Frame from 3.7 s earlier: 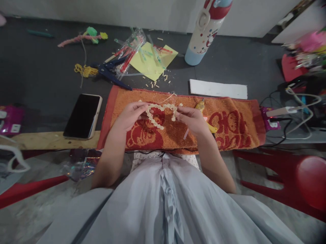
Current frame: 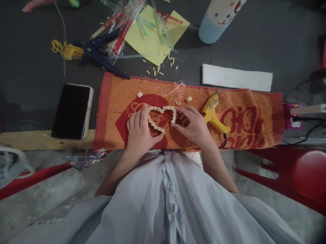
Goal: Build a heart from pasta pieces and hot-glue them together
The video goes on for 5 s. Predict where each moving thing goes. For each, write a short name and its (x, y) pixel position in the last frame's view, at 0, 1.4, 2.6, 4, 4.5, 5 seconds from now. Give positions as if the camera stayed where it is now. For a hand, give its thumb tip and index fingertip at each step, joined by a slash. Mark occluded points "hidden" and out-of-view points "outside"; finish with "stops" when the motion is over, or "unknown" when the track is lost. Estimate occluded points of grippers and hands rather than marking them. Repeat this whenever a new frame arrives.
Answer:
heart-shaped pasta outline: (161, 117) (169, 117) stops
right hand: (172, 124)/(172, 110) (181, 125)/(183, 108) stops

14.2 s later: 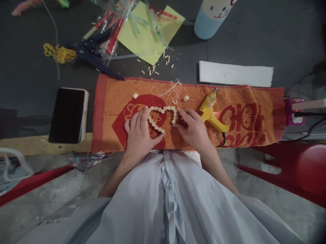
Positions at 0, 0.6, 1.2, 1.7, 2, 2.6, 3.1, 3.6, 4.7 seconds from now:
heart-shaped pasta outline: (162, 117) (162, 117) (161, 118) (160, 118) (160, 118) (161, 118) (161, 118) (161, 118) (166, 108)
left hand: (162, 133)/(147, 106) (162, 133)/(147, 107) (160, 134)/(145, 107) (160, 134)/(144, 107) (160, 134)/(144, 107) (160, 134)/(145, 107) (160, 134)/(145, 107) (159, 134)/(144, 107) (167, 127)/(141, 94)
right hand: (176, 123)/(174, 108) (176, 123)/(174, 108) (174, 125)/(173, 109) (174, 124)/(174, 108) (174, 124)/(174, 108) (174, 125)/(174, 108) (174, 124)/(174, 108) (174, 124)/(174, 108) (185, 118)/(189, 93)

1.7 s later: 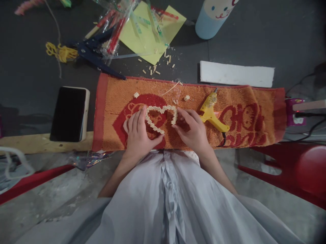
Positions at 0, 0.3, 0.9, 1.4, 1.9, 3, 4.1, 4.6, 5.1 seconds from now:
heart-shaped pasta outline: (161, 117) (161, 117) (161, 117) (161, 117) (161, 117) (167, 107) (166, 107) (165, 111) (159, 118)
left hand: (160, 133)/(144, 106) (161, 133)/(144, 106) (160, 133)/(145, 107) (160, 133)/(145, 107) (160, 133)/(145, 106) (168, 127)/(142, 93) (168, 127)/(142, 94) (167, 130)/(144, 98) (159, 134)/(145, 108)
right hand: (174, 124)/(174, 107) (174, 124)/(175, 107) (174, 124)/(175, 108) (174, 124)/(175, 108) (174, 124)/(174, 107) (186, 117)/(190, 92) (185, 117)/(188, 93) (183, 119)/(185, 99) (173, 124)/(172, 110)

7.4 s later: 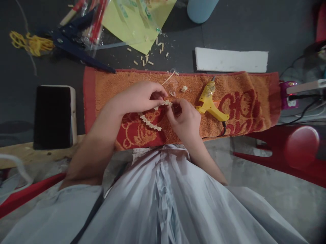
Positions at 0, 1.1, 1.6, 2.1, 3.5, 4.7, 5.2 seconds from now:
left hand: (163, 103)/(166, 99) (167, 103)/(166, 104) (166, 94)/(164, 100) unknown
right hand: (169, 107)/(170, 105) (164, 103)/(168, 109) (165, 104)/(167, 108) (165, 104)/(167, 108) (160, 103)/(169, 110) (171, 107)/(174, 114) (165, 114)/(171, 106)

